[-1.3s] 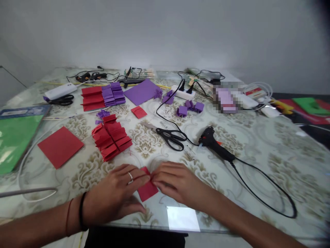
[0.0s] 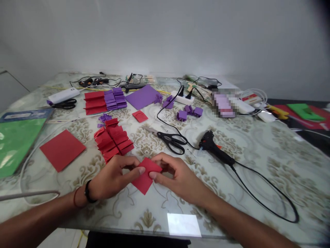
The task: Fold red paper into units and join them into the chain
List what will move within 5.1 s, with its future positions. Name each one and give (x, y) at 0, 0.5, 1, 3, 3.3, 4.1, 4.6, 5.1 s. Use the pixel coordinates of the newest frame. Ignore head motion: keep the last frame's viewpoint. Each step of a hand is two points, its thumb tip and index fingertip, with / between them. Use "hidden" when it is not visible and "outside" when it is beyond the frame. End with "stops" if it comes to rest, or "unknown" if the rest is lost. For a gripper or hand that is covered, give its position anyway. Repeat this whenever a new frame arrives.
left hand: (146, 169)/(140, 179) (146, 171)/(143, 182) (147, 175)/(148, 180) unknown
right hand: (149, 173)/(149, 170) (150, 172)/(149, 169) (148, 173)/(149, 172) (146, 172)/(153, 178) (149, 167)/(156, 178) (148, 174)/(158, 181) (152, 173)/(152, 175) (152, 176)/(152, 179)

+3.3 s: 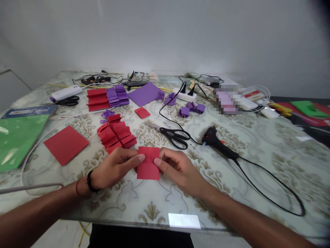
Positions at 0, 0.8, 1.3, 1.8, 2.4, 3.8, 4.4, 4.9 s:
left hand: (146, 156)/(130, 170) (149, 163)/(149, 169) (148, 165)/(150, 166) (148, 167)/(149, 167) (149, 161)/(137, 177) (146, 165)/(151, 152) (150, 164)/(146, 168) (148, 158)/(131, 167)
right hand: (153, 159)/(160, 170) (153, 166)/(163, 173) (156, 165)/(156, 167) (156, 168)/(157, 170) (152, 169)/(163, 176) (161, 162)/(160, 168) (155, 164)/(165, 174) (154, 161)/(165, 172)

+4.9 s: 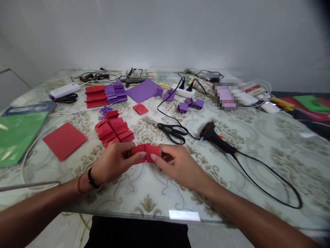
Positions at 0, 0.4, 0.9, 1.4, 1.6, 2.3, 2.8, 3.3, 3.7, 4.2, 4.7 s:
small folded red paper: (146, 153) (144, 153) (146, 147) (145, 144) (145, 148) (146, 154) (146, 155) (144, 159) (145, 160) (145, 155) (146, 158)
left hand: (144, 152)/(128, 161) (141, 152)/(127, 161) (137, 147)/(125, 156) (141, 149)/(136, 149) (142, 153)/(136, 144) (143, 152)/(144, 155) (144, 154)/(141, 162) (143, 159)/(142, 164) (144, 158)/(144, 163) (142, 152)/(132, 166) (141, 156)/(136, 167)
right hand: (151, 155)/(161, 166) (154, 155)/(165, 164) (159, 149)/(170, 159) (155, 153)/(154, 155) (151, 153)/(148, 151) (151, 154)/(152, 144) (149, 154)/(156, 161) (147, 159)/(152, 164) (148, 158)/(153, 165) (150, 153)/(154, 162) (147, 157)/(153, 165)

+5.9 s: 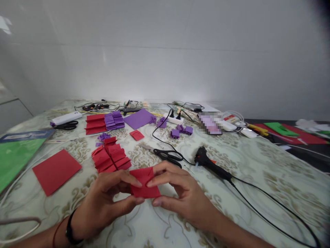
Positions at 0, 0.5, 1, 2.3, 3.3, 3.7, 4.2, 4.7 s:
small folded red paper: (144, 183) (145, 186) (146, 189) (147, 192) (145, 188) (148, 184) (146, 187) (143, 191)
left hand: (142, 197)/(141, 191) (141, 192)/(138, 197) (142, 187)/(132, 198) (143, 203)/(144, 196) (144, 189)/(138, 198) (145, 187)/(135, 179) (142, 185)/(131, 181) (148, 191)/(147, 197)
right hand: (149, 201)/(147, 189) (150, 195)/(150, 190) (149, 188)/(161, 196) (153, 201)/(154, 192) (147, 185)/(150, 191) (149, 182)/(162, 195) (148, 183)/(161, 200) (144, 189)/(154, 203)

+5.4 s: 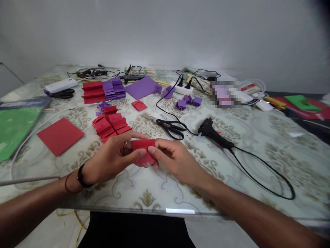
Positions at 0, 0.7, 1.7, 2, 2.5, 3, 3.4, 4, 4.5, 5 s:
small folded red paper: (144, 151) (142, 151) (145, 160) (145, 164) (141, 163) (147, 154) stops
left hand: (150, 153)/(150, 145) (145, 148)/(151, 165) (144, 155)/(147, 157) (145, 158)/(144, 167) (140, 149)/(127, 163) (146, 155)/(142, 151) (145, 149)/(148, 148) (139, 153)/(151, 154) (140, 152)/(151, 150) (141, 150)/(148, 150)
right hand: (145, 149)/(153, 163) (148, 152)/(151, 149) (149, 152)/(153, 159) (147, 157)/(155, 167) (147, 176)/(139, 157) (151, 152)/(152, 154) (153, 150)/(151, 148) (156, 154)/(152, 157) (152, 152)/(150, 148) (152, 155)/(150, 152)

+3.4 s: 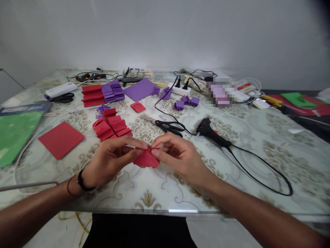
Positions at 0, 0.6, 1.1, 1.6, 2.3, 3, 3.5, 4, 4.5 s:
left hand: (144, 150)/(147, 149) (138, 155)/(150, 156) (140, 154)/(150, 151) (140, 151)/(147, 152) (142, 149)/(147, 145) (146, 151)/(145, 151) (147, 151)/(145, 152) (145, 153)/(149, 152) (146, 151)/(147, 154)
right hand: (152, 151)/(150, 149) (154, 155)/(151, 158) (151, 154)/(149, 149) (151, 156)/(149, 153) (149, 153)/(152, 150) (149, 151)/(148, 152) (149, 150)/(149, 150) (149, 151)/(149, 155) (149, 149)/(150, 153)

